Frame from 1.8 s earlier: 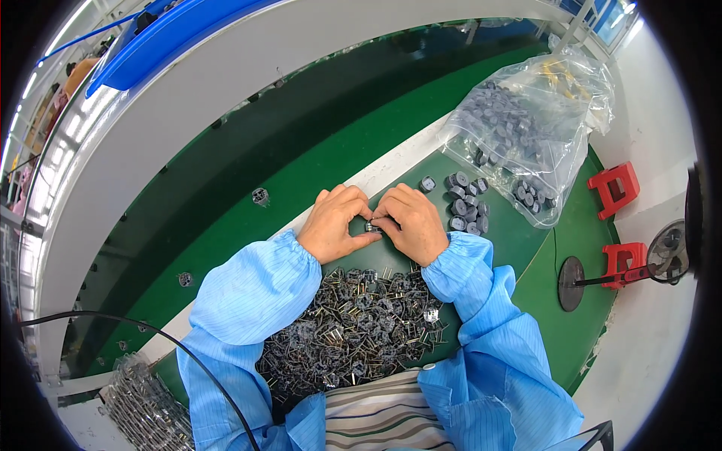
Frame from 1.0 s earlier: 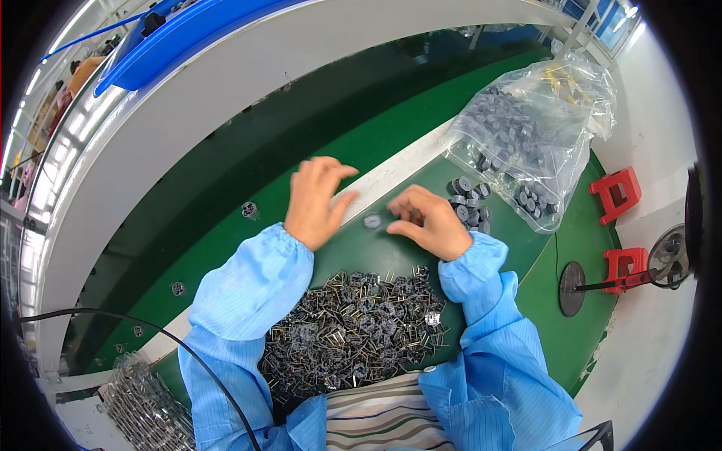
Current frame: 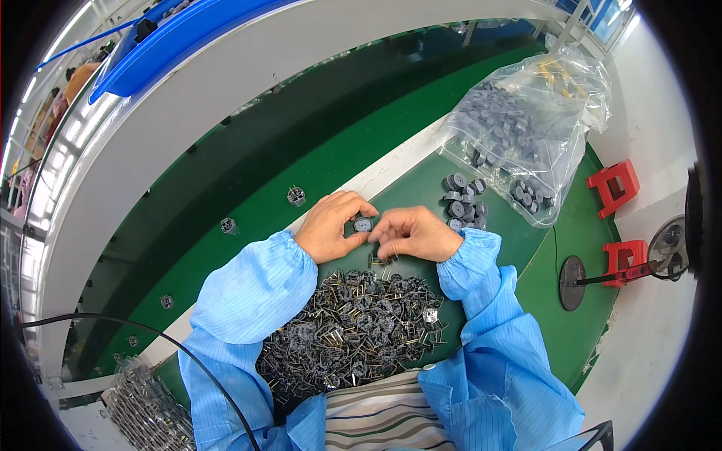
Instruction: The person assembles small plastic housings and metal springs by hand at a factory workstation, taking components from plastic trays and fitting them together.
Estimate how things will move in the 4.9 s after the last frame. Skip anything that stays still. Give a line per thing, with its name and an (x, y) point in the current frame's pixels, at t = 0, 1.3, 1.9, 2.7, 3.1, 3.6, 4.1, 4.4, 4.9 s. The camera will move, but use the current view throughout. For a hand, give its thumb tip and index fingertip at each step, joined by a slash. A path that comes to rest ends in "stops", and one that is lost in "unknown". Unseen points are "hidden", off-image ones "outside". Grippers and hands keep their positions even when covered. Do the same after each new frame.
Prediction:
gray round plastic housing: (362, 224) (366, 228) (362, 219) (274, 205) stops
pronged metal spring insert: (381, 255) (369, 228) (365, 217) hidden hidden hidden hidden hidden hidden
pronged metal spring insert: hidden (376, 261) (376, 261) (376, 261) (376, 261) (375, 265) (389, 226) (391, 230) (375, 229)
right hand: (377, 253)/(374, 244) (374, 224)/(381, 218) (386, 213)/(392, 200) (379, 235)/(371, 211) (384, 225)/(382, 202) (378, 263)/(376, 255) (406, 217)/(404, 213) (398, 230)/(388, 221) (378, 226)/(381, 222)

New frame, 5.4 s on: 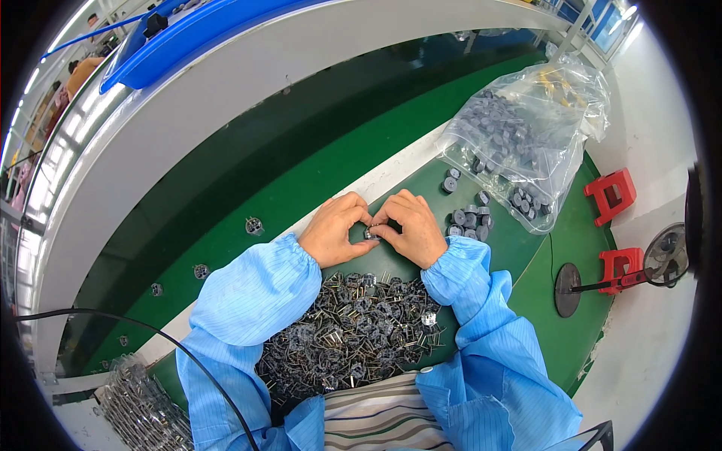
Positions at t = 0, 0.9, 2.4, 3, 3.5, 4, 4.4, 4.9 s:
gray round plastic housing: (369, 235) (251, 233) stops
gray round plastic housing: (449, 184) (358, 216) (362, 224) (362, 225) (363, 226) stops
pronged metal spring insert: hidden hidden hidden (385, 223) (385, 223) (388, 221) (368, 229) (364, 230)
right hand: (377, 231)/(383, 224) (378, 239)/(373, 234) (382, 295)/(381, 290) (389, 225)/(393, 220) (390, 219)/(393, 213) (392, 215)/(399, 211) (375, 226)/(381, 221) (375, 228)/(376, 220)

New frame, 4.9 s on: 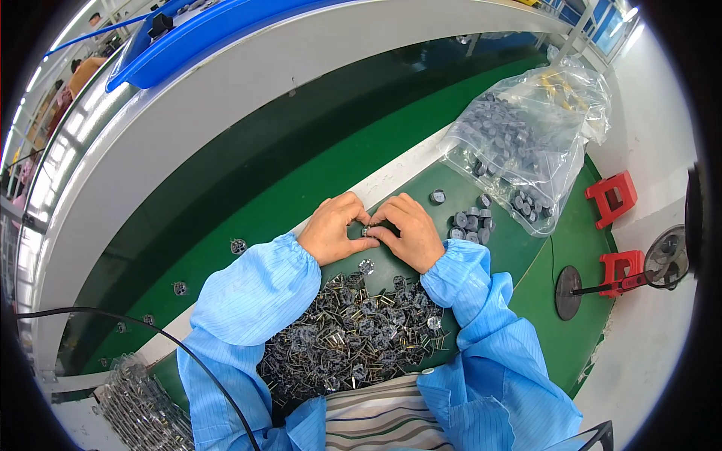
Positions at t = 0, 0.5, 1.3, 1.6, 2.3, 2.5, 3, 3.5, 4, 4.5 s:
gray round plastic housing: (367, 232) (317, 184) (275, 215) stops
gray round plastic housing: (437, 197) (391, 208) (358, 228) (366, 228) (366, 230) (366, 230) (343, 198) (301, 217) (244, 243) (244, 243)
gray round plastic housing: hidden hidden hidden hidden hidden hidden hidden (440, 228) (391, 215) (391, 215)
gray round plastic housing: hidden hidden hidden hidden hidden hidden hidden (423, 222) (377, 223) (369, 221)
pronged metal spring insert: (367, 267) (367, 267) (375, 240) (378, 230) (366, 229) (366, 230) (342, 198) hidden hidden hidden
left hand: (372, 243)/(365, 221) (330, 190)/(321, 168) (364, 248)/(367, 220) (373, 243)/(365, 214) (373, 241)/(362, 222) (372, 240)/(363, 222) (350, 210)/(339, 193) (359, 220)/(361, 184) (377, 242)/(390, 211) (370, 235)/(369, 209)
right hand: (378, 230)/(379, 222) (395, 216)/(392, 199) (390, 223)/(396, 219) (383, 224)/(385, 220) (373, 224)/(379, 221) (375, 225)/(378, 220) (465, 251)/(474, 215) (435, 236)/(444, 212) (443, 361)/(432, 294) (415, 280)/(397, 237)

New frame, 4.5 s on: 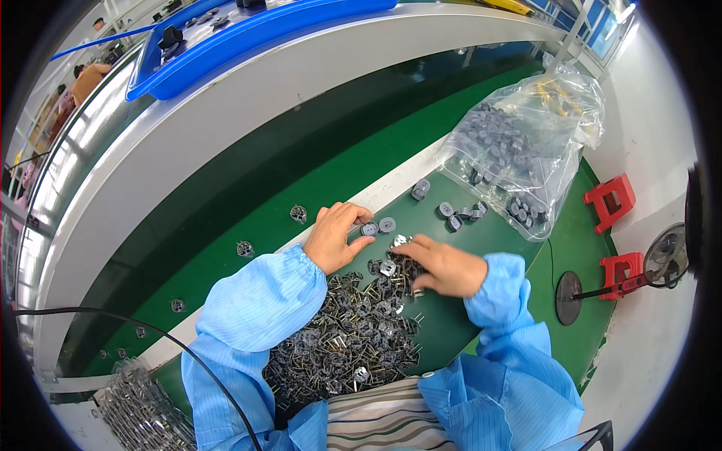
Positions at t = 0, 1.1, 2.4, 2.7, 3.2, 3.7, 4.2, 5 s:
gray round plastic housing: (387, 225) (382, 223) (374, 229) (345, 193) (239, 251) stops
gray round plastic housing: (369, 229) (363, 222) (358, 230) (342, 241) (346, 241) (363, 228) (370, 231) (330, 196)
pronged metal spring insert: hidden hidden hidden (391, 243) (395, 213) (395, 211) (372, 231) (330, 195)
left hand: (370, 243)/(369, 218) (369, 237)/(367, 217) (371, 243)/(370, 225) (342, 206)/(337, 192) (346, 252)/(354, 235) (365, 246)/(368, 222) (370, 241)/(364, 222) (330, 206)/(322, 192)
right hand: (415, 285)/(396, 244) (404, 218)/(405, 211) (379, 228)/(384, 223) (399, 244)/(395, 236) (399, 218)/(403, 215) (397, 211)/(405, 205) (378, 228)/(381, 222) (406, 252)/(395, 246)

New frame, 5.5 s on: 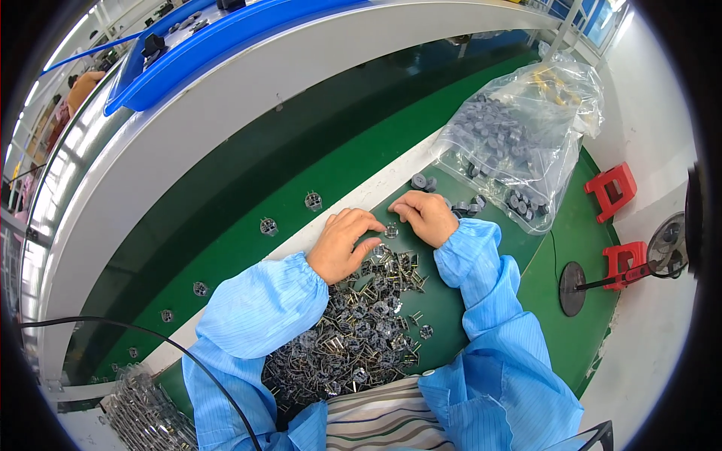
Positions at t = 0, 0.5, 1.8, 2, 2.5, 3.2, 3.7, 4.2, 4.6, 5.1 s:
gray round plastic housing: (419, 180) hidden (369, 233) (369, 233) (368, 234) (331, 223) (292, 211) stops
gray round plastic housing: (430, 184) hidden (355, 233) (357, 233) (352, 239) (344, 246) (364, 232) (363, 231) (369, 235) (367, 236)
pronged metal spring insert: (390, 231) (407, 199) (374, 233) (372, 232) (369, 233) hidden hidden hidden hidden hidden
pronged metal spring insert: hidden hidden hidden hidden hidden (379, 254) (386, 223) (384, 233) (372, 234) (368, 235)
left hand: (379, 247)/(382, 229) (376, 243)/(376, 223) (371, 245)/(365, 226) (372, 245)/(368, 226) (374, 245)/(370, 226) (347, 227)/(338, 206) (379, 242)/(375, 224) (372, 240)/(364, 220) (374, 249)/(365, 228) (373, 248)/(365, 228)
right hand: (394, 210)/(395, 208) (417, 192)/(419, 187) (378, 227)/(382, 221) (377, 230)/(381, 225) (377, 229)/(380, 225) (389, 253)/(385, 247) (392, 222)/(390, 212) (401, 208)/(403, 202) (377, 230)/(383, 226) (375, 230)/(380, 225)

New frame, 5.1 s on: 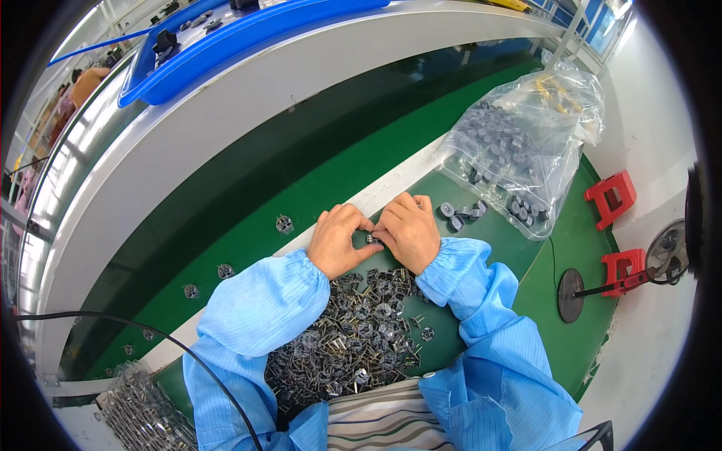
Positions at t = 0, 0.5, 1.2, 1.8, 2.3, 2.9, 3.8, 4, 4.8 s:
gray round plastic housing: (371, 238) (322, 196) (305, 208) stops
gray round plastic housing: hidden hidden hidden (381, 233) (378, 235) (378, 237) (323, 193) (314, 200) (314, 200)
gray round plastic housing: hidden hidden hidden (364, 232) (363, 235) (364, 238) (339, 246) (339, 246) (371, 233)
pronged metal spring insert: (371, 238) (322, 195) hidden hidden hidden hidden hidden hidden hidden
pronged metal spring insert: hidden hidden hidden (397, 218) (380, 234) (378, 235) (323, 192) hidden hidden
left hand: (376, 250)/(369, 230) (325, 206)/(317, 191) (377, 246)/(377, 215) (376, 250)/(373, 221) (376, 248)/(375, 227) (377, 248)/(378, 227) (323, 200)/(315, 183) (350, 258)/(356, 227) (378, 247)/(374, 220)
right hand: (378, 233)/(384, 228) (419, 206)/(422, 202) (432, 208)/(438, 202) (402, 214)/(405, 210) (385, 230)/(389, 225) (386, 230)/(390, 226) (405, 259)/(400, 254) (411, 264)/(400, 259) (401, 284)/(400, 277)

